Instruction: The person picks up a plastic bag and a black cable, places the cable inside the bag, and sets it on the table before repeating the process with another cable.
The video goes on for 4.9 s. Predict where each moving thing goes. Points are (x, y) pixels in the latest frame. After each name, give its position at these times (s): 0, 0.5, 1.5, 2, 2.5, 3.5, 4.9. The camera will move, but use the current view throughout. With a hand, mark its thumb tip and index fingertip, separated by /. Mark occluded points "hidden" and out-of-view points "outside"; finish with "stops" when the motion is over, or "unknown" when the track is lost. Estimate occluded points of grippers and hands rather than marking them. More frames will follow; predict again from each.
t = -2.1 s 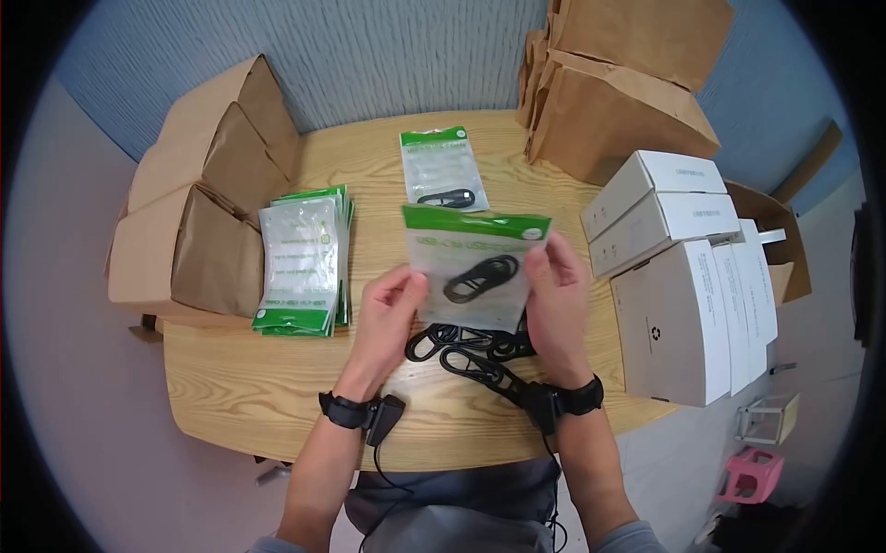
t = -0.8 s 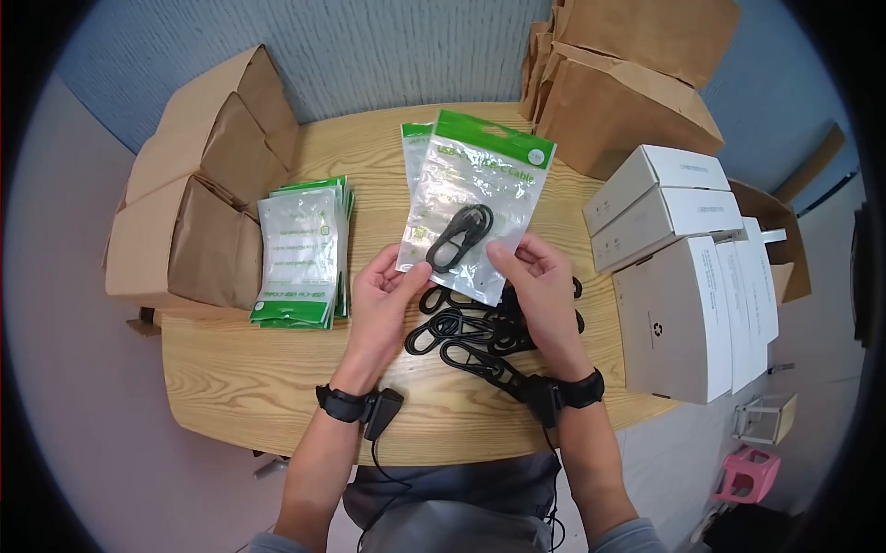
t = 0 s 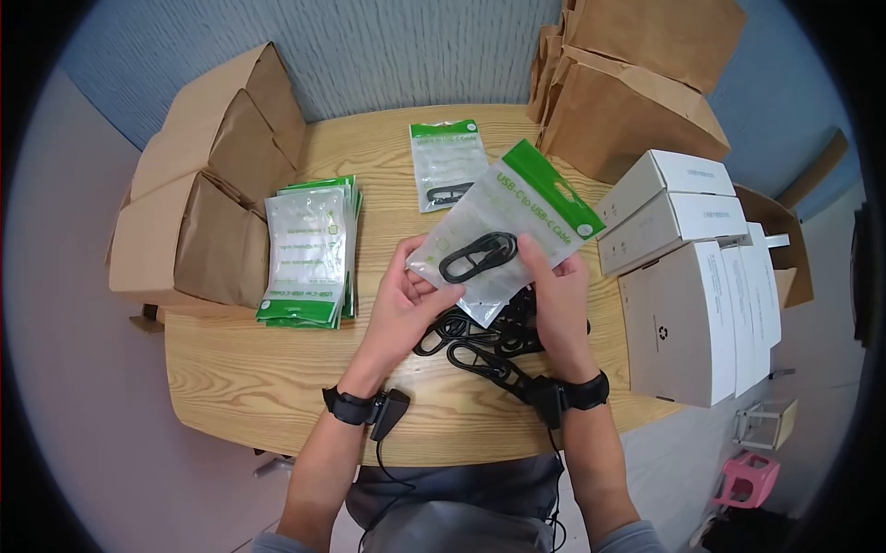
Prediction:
clear plastic bag with green header: (504, 232) (499, 237) (466, 250) (489, 223) (504, 214) (503, 212) (460, 223)
coiled black cable: (478, 257) (473, 250) (451, 259) (452, 250) (472, 250) (459, 250) (447, 265)
left hand: (460, 287)/(438, 239) (452, 277)/(445, 240) (448, 272)/(434, 234) (445, 268)/(445, 243) (441, 264)/(445, 238) (438, 267)/(444, 260) (400, 253)/(420, 245)
right hand: (525, 241)/(519, 228) (523, 242)/(520, 229) (482, 272)/(488, 259) (506, 250)/(505, 236) (522, 242)/(522, 227) (520, 248)/(524, 227) (490, 265)/(492, 260)

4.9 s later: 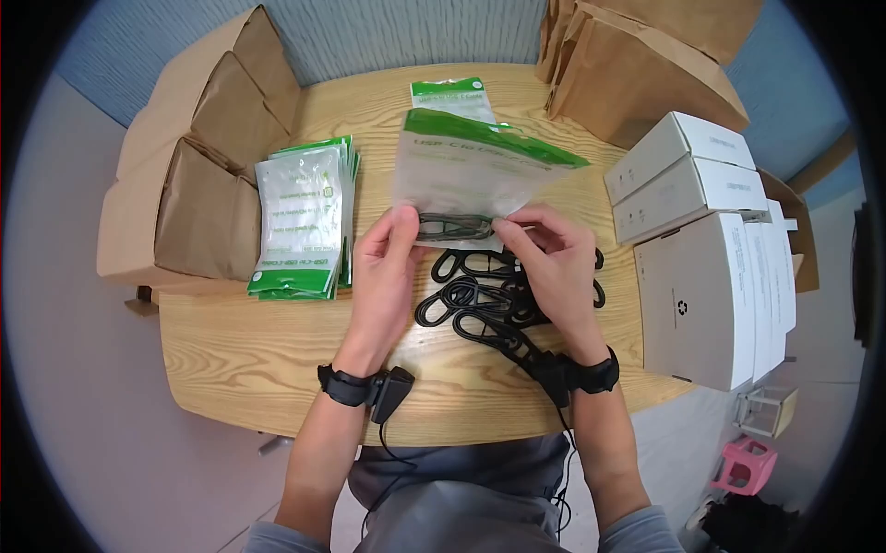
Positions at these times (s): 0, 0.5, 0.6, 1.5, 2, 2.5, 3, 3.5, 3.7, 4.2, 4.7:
clear plastic bag with green header: (468, 180) (451, 168) (454, 186) (450, 171) (466, 230) (476, 95) (468, 116) (486, 128) (490, 116) (480, 117) (480, 119)
left hand: (400, 214)/(423, 205) (402, 211)/(419, 202) (412, 213)/(423, 202) (405, 210)/(417, 213) (385, 181)/(431, 167) (464, 88)/(459, 59) (459, 140)/(420, 113) (464, 141)/(439, 100) (466, 128)/(443, 91) (473, 142)/(433, 118) (456, 136)/(425, 118)
right hand: (502, 227)/(503, 221) (506, 222)/(505, 219) (506, 222)/(507, 220) (526, 210)/(510, 213) (561, 155)/(525, 173) (531, 134)/(526, 121) (517, 154)/(519, 133) (512, 158)/(521, 139) (517, 154)/(529, 123) (513, 156)/(520, 132) (517, 151)/(521, 130)

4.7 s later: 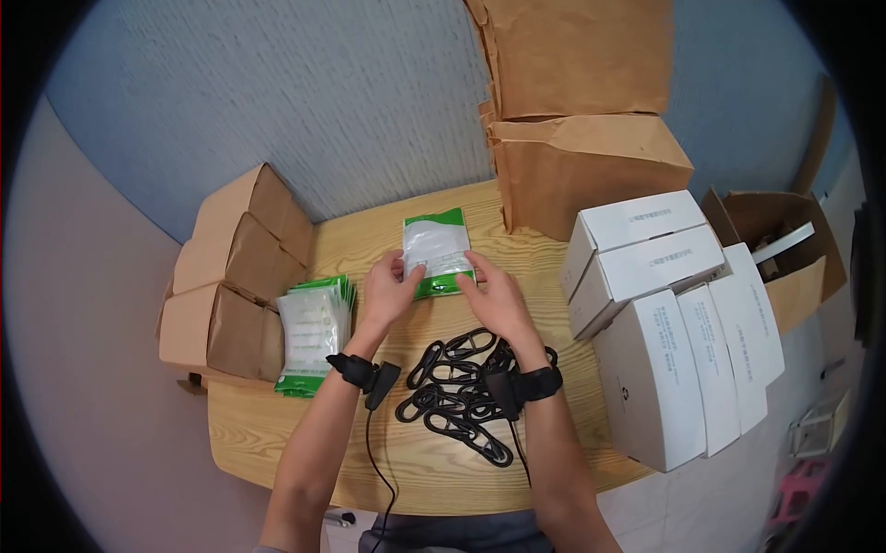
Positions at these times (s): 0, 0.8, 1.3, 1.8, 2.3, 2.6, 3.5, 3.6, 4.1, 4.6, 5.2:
clear plastic bag with green header: (310, 336) (310, 336) (309, 339) (414, 297) (414, 309) (374, 299) (355, 297) (354, 297) (346, 302) (356, 309) (389, 342)
coiled black cable: hidden hidden hidden hidden hidden (432, 353) (399, 370) (403, 371) (398, 350) (396, 360) (404, 361)
left hand: (421, 269)/(399, 254) (336, 380)/(321, 350) (302, 388)/(303, 372) (387, 375)/(376, 344) (390, 355)/(404, 341) (365, 340)/(370, 321) (344, 341)/(357, 331) (339, 340)/(351, 330) (340, 336)/(353, 328) (348, 339)/(359, 330) (368, 344)/(370, 336)
right hand: (461, 278)/(470, 256) (404, 342)/(397, 326) (384, 368)/(377, 360) (424, 327)/(414, 324) (415, 335)/(416, 325) (444, 326)/(446, 318) (409, 376)/(411, 364) (413, 376)/(412, 362) (409, 353)/(411, 343) (409, 361)/(409, 353) (418, 360)/(417, 355)

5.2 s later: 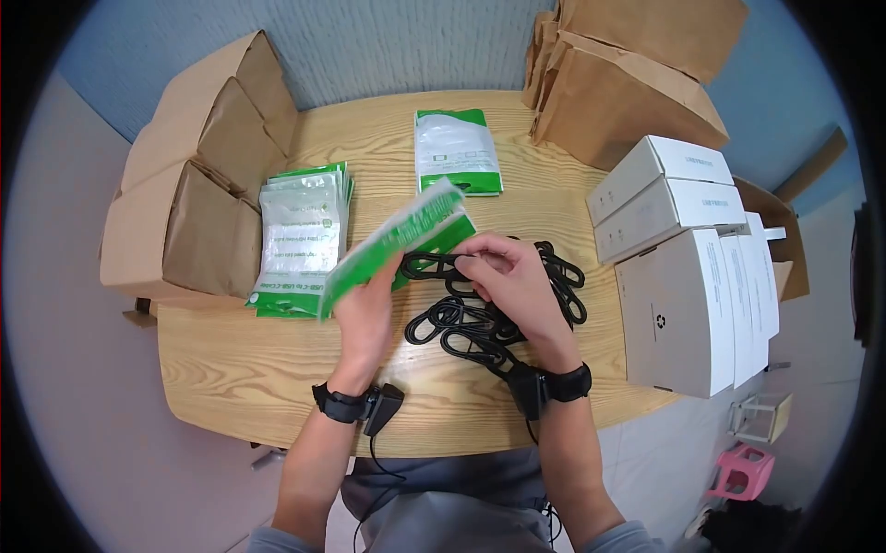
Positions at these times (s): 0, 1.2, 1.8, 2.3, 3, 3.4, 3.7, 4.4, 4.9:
clear plastic bag with green header: (397, 246) (345, 235) (355, 238) (354, 235) (344, 232) (346, 234) (343, 236) (367, 237) (417, 216)
coiled black cable: (439, 265) (442, 226) (433, 221) (433, 221) (405, 218) (403, 220) (398, 223) (394, 237) (445, 220)
left hand: (394, 242)/(392, 232) (399, 242)/(387, 223) (412, 249)/(401, 228) (417, 251)/(408, 231) (407, 247)/(397, 228) (410, 249)/(401, 230) (413, 249)/(405, 229) (427, 257)/(419, 239) (396, 240)/(396, 220)
right hand: (460, 264)/(455, 259) (464, 244)/(464, 228) (456, 248)/(453, 223) (454, 249)/(452, 219) (435, 270)/(436, 235) (454, 257)/(461, 212) (437, 267)/(446, 212) (435, 274)/(446, 205) (487, 234)/(508, 185)

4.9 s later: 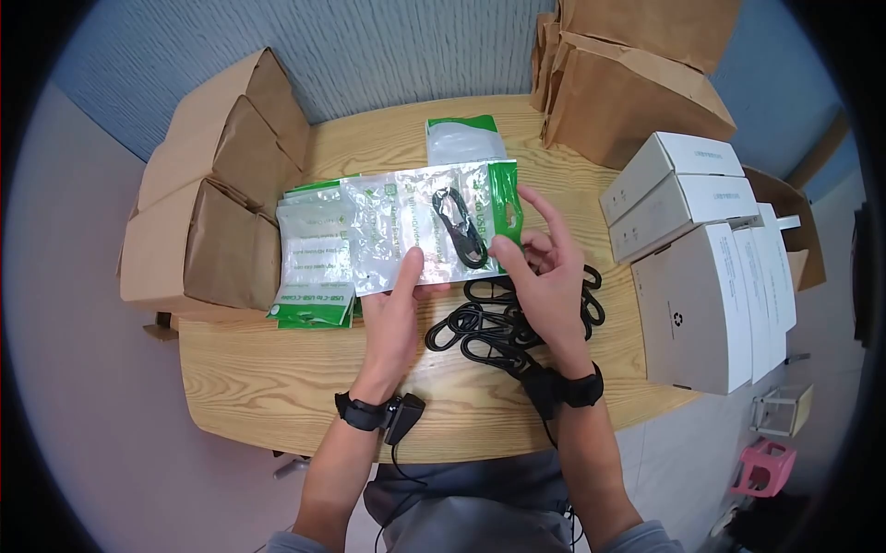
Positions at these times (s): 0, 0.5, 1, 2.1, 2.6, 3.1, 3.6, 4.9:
clear plastic bag with green header: (432, 225) (437, 228) (462, 214) (417, 228) (426, 206) (437, 226) (431, 223) (442, 219)
coiled black cable: (460, 228) (434, 229) (462, 223) (426, 271) (432, 261) (445, 255) (446, 259) (460, 262)
left hand: (412, 250)/(412, 230) (412, 250)/(420, 239) (425, 258)/(422, 239) (374, 249)/(399, 261) (389, 249)/(404, 251) (398, 254)/(410, 266) (407, 251)/(418, 258) (427, 257)/(427, 255)
right hand: (501, 240)/(520, 191) (475, 260)/(493, 192) (532, 227)/(577, 177) (480, 253)/(473, 228) (487, 243)/(486, 224) (488, 247)/(487, 240) stops

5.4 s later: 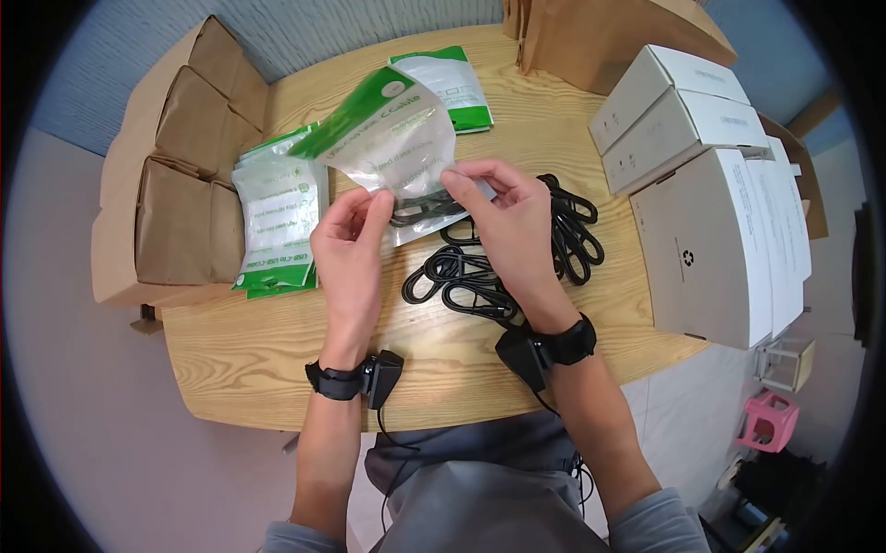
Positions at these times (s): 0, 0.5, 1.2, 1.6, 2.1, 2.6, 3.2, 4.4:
clear plastic bag with green header: (396, 152) (409, 166) (413, 151) (408, 164) (365, 98) (424, 50) (429, 73) (426, 61)
coiled black cable: (426, 207) (433, 201) (426, 218) (418, 232) (394, 156) (433, 91) (437, 110) (436, 99)
left hand: (387, 199)/(385, 193) (365, 194)/(367, 186) (378, 191)/(379, 171) (354, 186)/(378, 178) (358, 163)/(335, 136) (406, 86)/(393, 78) (425, 133)/(402, 107) (251, 264)/(255, 249)
right hand: (450, 178)/(447, 174) (471, 165)/(464, 159) (446, 171)/(433, 172) (459, 169)/(441, 170) (432, 77)/(428, 86) (484, 82)/(484, 72) (480, 105)/(486, 98) (357, 264)/(370, 287)

